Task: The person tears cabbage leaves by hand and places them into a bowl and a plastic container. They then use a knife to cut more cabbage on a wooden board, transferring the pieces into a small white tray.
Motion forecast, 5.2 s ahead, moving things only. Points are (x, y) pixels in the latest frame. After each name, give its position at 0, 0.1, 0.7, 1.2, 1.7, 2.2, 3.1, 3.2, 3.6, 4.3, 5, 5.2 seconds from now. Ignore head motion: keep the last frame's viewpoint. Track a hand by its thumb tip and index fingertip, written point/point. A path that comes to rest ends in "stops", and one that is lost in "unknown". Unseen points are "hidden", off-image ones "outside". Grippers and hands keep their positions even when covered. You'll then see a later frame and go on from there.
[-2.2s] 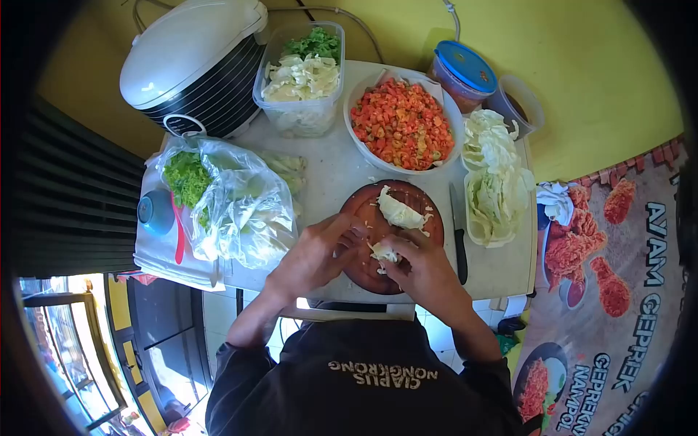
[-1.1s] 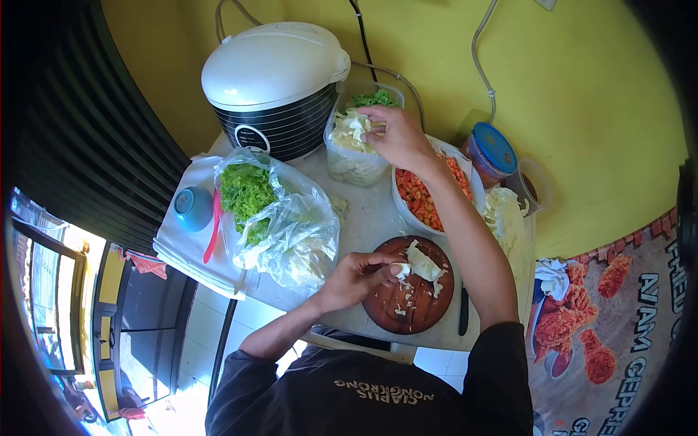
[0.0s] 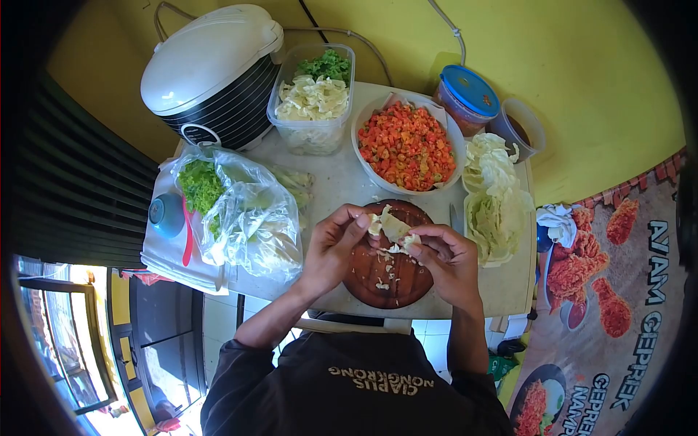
small cabbage chunk: (374, 225) (353, 196) (266, 205) (214, 211) hidden hidden hidden hidden hidden hidden hidden hidden
cabbage wedge: (394, 226) (394, 226) (394, 226) (394, 226) (394, 226) (394, 226) (352, 177) (353, 179) (398, 224) (404, 238) (399, 244) (396, 244)
left hand: (362, 218)/(376, 218) (341, 188)/(352, 193) (298, 134)/(294, 101) (213, 220)/(206, 200) (250, 249)/(249, 240) (373, 275)/(378, 247) (354, 188)/(348, 176) (352, 186)/(349, 175) (392, 231)/(397, 205) (395, 250)/(405, 219) (394, 248)/(405, 213) (395, 239)/(402, 206)
right hand: (412, 248)/(409, 229) (411, 237)/(408, 219) (310, 100)/(313, 98) (350, 183)/(339, 173) (435, 233)/(433, 219) (417, 265)/(422, 251) (335, 96)/(337, 83) (335, 97)/(335, 79) (401, 239)/(409, 208) (407, 265)/(419, 237) (413, 264)/(424, 253) (396, 271)/(410, 251)

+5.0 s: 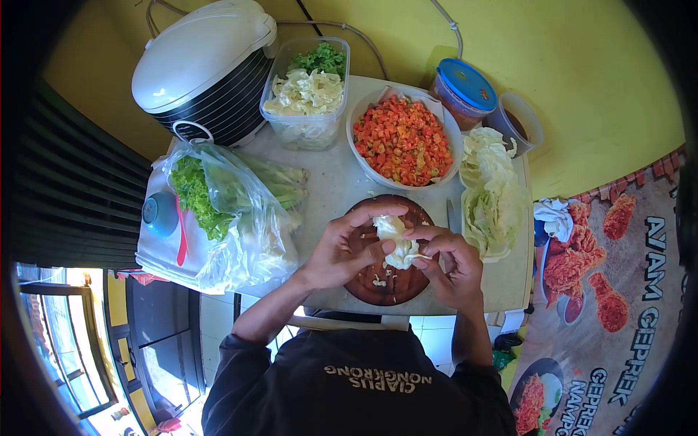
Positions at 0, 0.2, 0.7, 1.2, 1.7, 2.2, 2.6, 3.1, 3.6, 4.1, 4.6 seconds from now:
cabbage wedge: (396, 241) (394, 241) (387, 228) (355, 212) (354, 212) (357, 204) (391, 238) (391, 246) (394, 243) (387, 239) (391, 236)
left hand: (391, 245)/(402, 210) (392, 236)/(399, 202) (379, 215)/(387, 197) (336, 197)/(351, 179) (340, 199)/(352, 181) (346, 206)/(340, 170) (380, 244)/(384, 209) (386, 250)/(389, 211) (389, 245)/(397, 213) (395, 252)/(395, 221) (396, 250)/(392, 214)
right hand: (411, 261)/(422, 251) (393, 268)/(408, 249) (397, 265)/(414, 251) (383, 197)/(393, 185) (292, 57)/(307, 70) (367, 217)/(365, 186) (399, 253)/(403, 219) (399, 256)/(402, 229) (406, 248)/(406, 228) (396, 257)/(404, 230) (394, 248)/(406, 226)

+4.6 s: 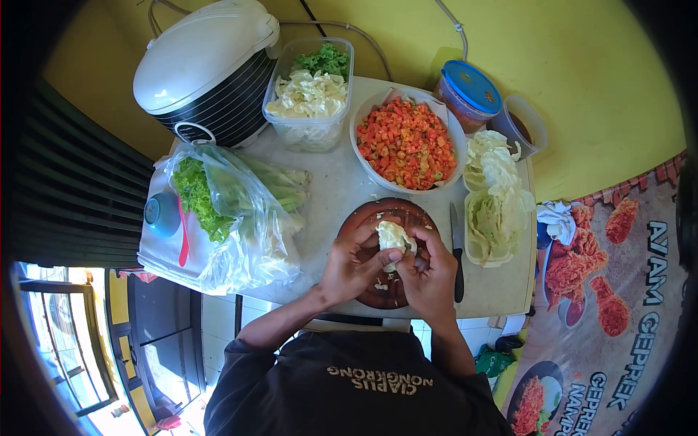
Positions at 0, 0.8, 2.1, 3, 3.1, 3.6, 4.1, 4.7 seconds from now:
left hand: (398, 254)/(394, 218) (390, 234)/(399, 215) (392, 246)/(393, 218) (396, 259)/(399, 219) (401, 256)/(399, 217) (392, 248)/(397, 215) (378, 228)/(387, 202) (377, 229)/(390, 221)
right hand: (396, 252)/(409, 231) (418, 235)/(420, 222) (404, 254)/(409, 230) (403, 246)/(406, 227) (411, 241)/(411, 226) (424, 228)/(420, 217) (388, 247)/(396, 212) (383, 260)/(393, 237)

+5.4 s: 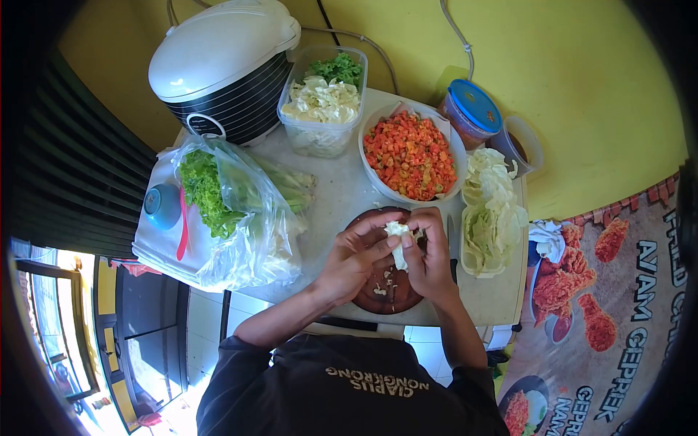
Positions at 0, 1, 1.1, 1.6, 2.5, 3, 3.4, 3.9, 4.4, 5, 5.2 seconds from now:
cabbage wedge: (399, 238) (365, 212) (379, 223) (393, 235) (404, 252) (398, 253) (398, 250) (400, 248) (397, 250) (291, 129) (278, 87)
left hand: (387, 235)/(400, 219) (349, 211)/(356, 196) (362, 218)/(370, 202) (377, 228)/(384, 209) (388, 255)/(402, 232) (390, 260)/(398, 235) (394, 257)/(390, 241) (392, 254)/(394, 230) (385, 245)/(392, 230) (297, 138)/(294, 121) (271, 87)/(276, 74)
right hand: (401, 239)/(410, 226) (371, 225)/(371, 200) (386, 244)/(387, 219) (402, 253)/(400, 227) (409, 254)/(407, 240) (411, 257)/(404, 241) (398, 269)/(408, 240) (394, 264)/(401, 238) (404, 250)/(408, 242) (387, 126)/(390, 123) (342, 89)/(328, 72)

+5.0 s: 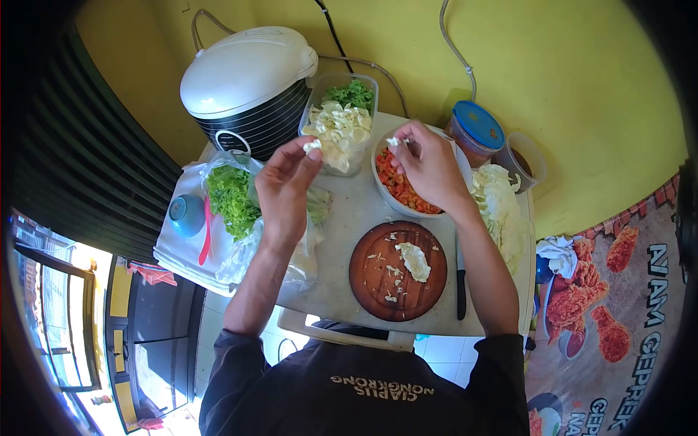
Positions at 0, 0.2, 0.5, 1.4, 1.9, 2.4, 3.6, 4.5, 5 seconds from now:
cabbage wedge: (312, 146) (300, 110) (320, 117) (392, 245) (401, 271) (398, 269) (356, 223) hidden hidden
left hand: (316, 154)/(314, 140) (294, 109)/(298, 99) (297, 118)/(305, 104) (389, 251)/(391, 230) (391, 271)/(397, 255) (389, 263)/(393, 252) (347, 214)/(349, 201) (316, 130)/(316, 124) (369, 203)/(367, 175)
right hand: (395, 145)/(398, 142) (355, 112)/(343, 97) (327, 126)/(332, 108) (408, 252)/(405, 224) (397, 285)/(402, 259) (392, 281)/(396, 259) (426, 232)/(422, 217) (360, 130)/(364, 127) (411, 246)/(413, 226)

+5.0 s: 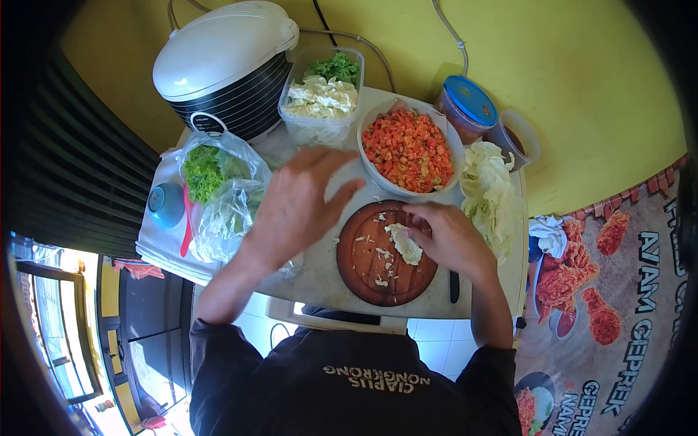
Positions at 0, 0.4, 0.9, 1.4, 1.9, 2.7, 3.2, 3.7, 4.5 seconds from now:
torn cabbage leaf: (405, 243) (400, 244) (305, 84) hidden hidden hidden hidden hidden hidden
pale cabbage leaf: hidden hidden hidden (502, 187) (497, 183) (464, 202) (312, 85) hidden hidden
pale cabbage leaf: hidden hidden hidden hidden hidden hidden (489, 214) (498, 211) (456, 230)
left hand: (357, 184)/(354, 153) (393, 249)/(397, 223) (294, 80)/(289, 68) (298, 98)/(289, 91) (352, 133)/(348, 111) (449, 209)/(443, 186) (306, 85)/(296, 65) (318, 87)/(310, 76) (450, 237)/(453, 219)
right hand: (402, 229)/(404, 206) (404, 245)/(408, 235) (421, 239)/(416, 222) (430, 275)/(427, 267) (505, 189)/(512, 180) (482, 199)/(478, 191) (508, 213)/(513, 201) (499, 222)/(512, 204) (468, 228)/(463, 215)

